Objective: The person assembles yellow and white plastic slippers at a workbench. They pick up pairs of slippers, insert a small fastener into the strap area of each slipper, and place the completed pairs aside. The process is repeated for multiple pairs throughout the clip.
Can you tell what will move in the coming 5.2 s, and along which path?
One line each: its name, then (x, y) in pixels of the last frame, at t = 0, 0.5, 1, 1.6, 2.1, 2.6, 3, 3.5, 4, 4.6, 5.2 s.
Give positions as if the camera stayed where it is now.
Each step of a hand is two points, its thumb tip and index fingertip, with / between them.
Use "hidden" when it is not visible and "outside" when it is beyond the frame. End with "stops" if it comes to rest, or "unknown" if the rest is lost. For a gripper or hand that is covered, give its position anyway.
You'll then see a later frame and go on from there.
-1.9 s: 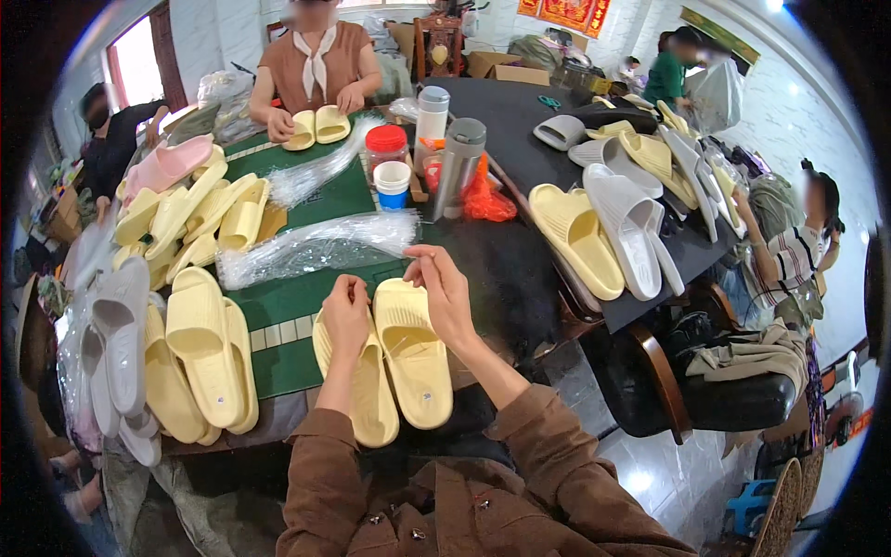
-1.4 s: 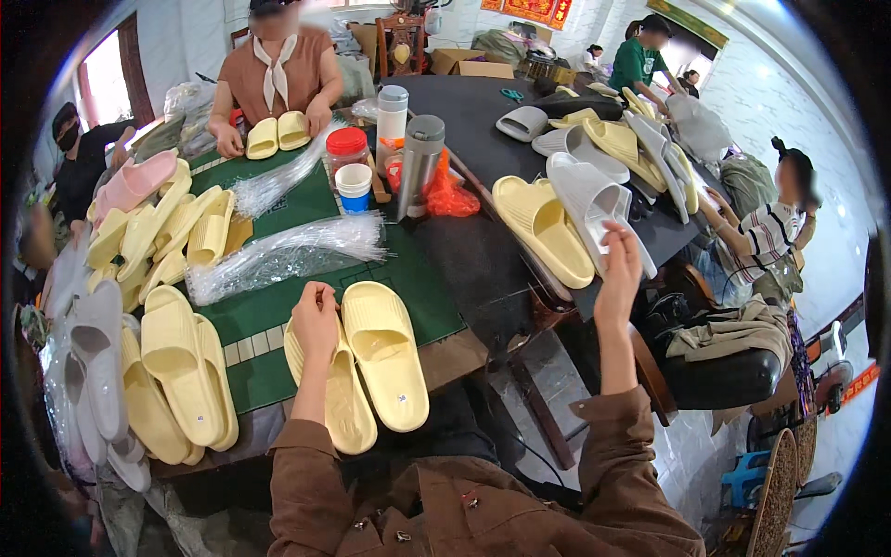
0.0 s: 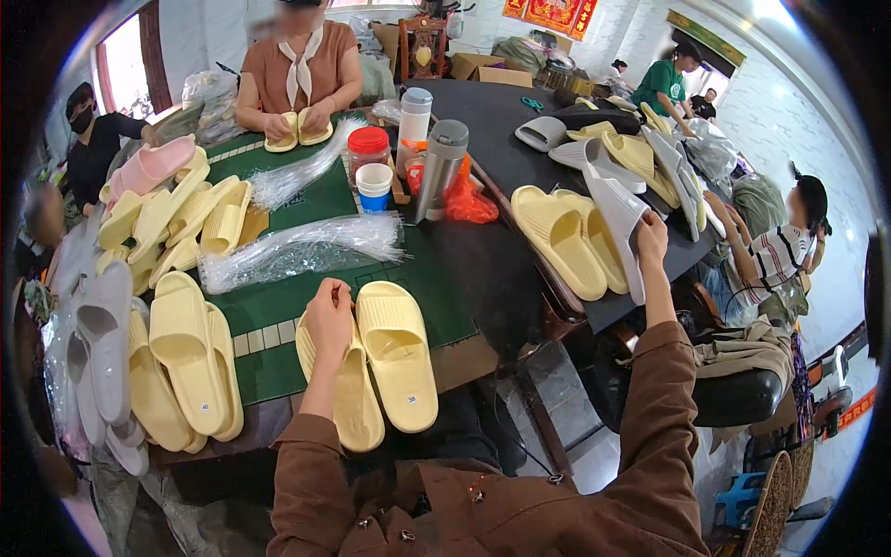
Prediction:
yellow slipper: (351, 387) (351, 387) (351, 387) (351, 387) (335, 351) (337, 355) (319, 353) (316, 356) (324, 362) stops
yellow slipper with size sticker: (397, 355) (397, 355) (397, 355) (397, 355) (397, 355) (401, 352) (389, 361) (385, 362) (394, 359) (379, 364) (379, 364)
pair of light gray slippers: (621, 226) (593, 222) (581, 235) (578, 234) (582, 228) (580, 230) (582, 229) (604, 206) (599, 218) stops
left hand: (343, 285)/(343, 289) (344, 286)/(344, 290) (342, 286)/(343, 288) (340, 285)/(342, 274) (381, 378)/(348, 351) (385, 350)/(360, 340) (367, 353)/(356, 340) (360, 356)/(340, 340) (371, 352)/(346, 333) (363, 396)/(370, 379) (399, 407)/(391, 375)
right hand: (637, 216)/(640, 212) (613, 208)/(621, 201) (586, 223)/(603, 211) (589, 220)/(603, 218) (595, 221)/(607, 209) (597, 226)/(603, 206) (598, 224)/(603, 212) (617, 203)/(626, 203) (640, 219)/(634, 195) (408, 398)/(379, 405) (416, 376)/(400, 377)

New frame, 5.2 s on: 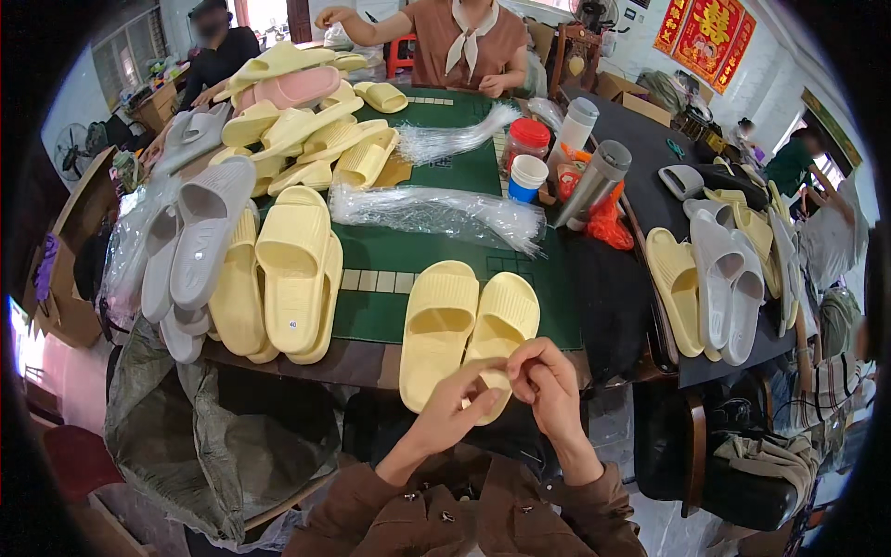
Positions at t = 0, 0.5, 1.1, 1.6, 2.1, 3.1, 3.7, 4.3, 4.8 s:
thin clear plastic fastener: hidden hidden (548, 310) (486, 337) hidden (466, 256) (471, 259) (479, 251) (471, 258)
left hand: (496, 392)/(500, 360) (484, 394)/(492, 387) (485, 368)/(491, 360) (465, 350)/(469, 339) (441, 259)/(443, 245) (461, 255)/(460, 254) stops
right hand: (527, 369)/(515, 364) (591, 332)/(592, 318) (536, 336)/(521, 326) (503, 270)/(504, 266) (467, 247)/(470, 247) (476, 253)/(479, 251) (482, 253)/(485, 250) (496, 248)/(500, 250) (479, 252)/(483, 252)

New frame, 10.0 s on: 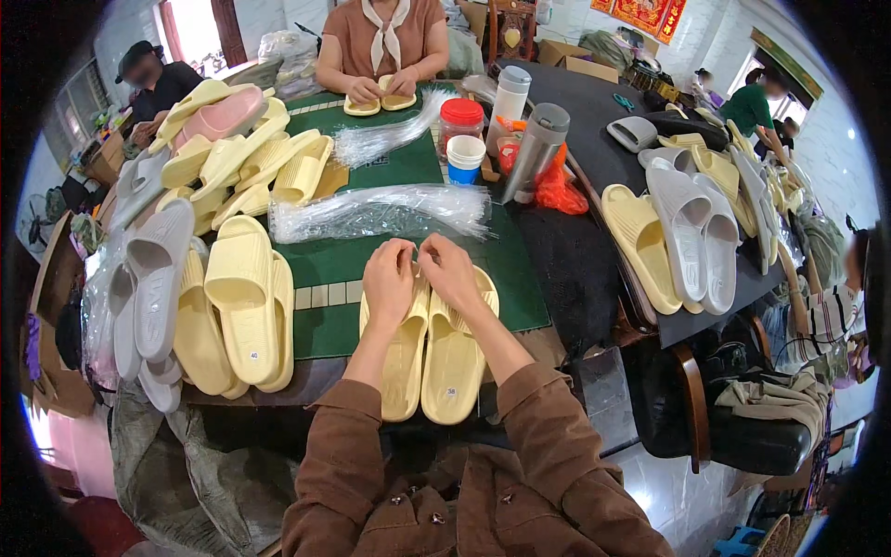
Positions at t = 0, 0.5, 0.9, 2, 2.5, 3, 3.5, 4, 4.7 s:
right hand: (422, 254)/(427, 254) (421, 252)/(425, 250) (419, 256)/(422, 251) (425, 249)/(428, 247) (425, 248)/(428, 245) (425, 247)/(427, 245) (424, 248)/(426, 245) (437, 243)/(437, 238) (424, 249)/(429, 246)

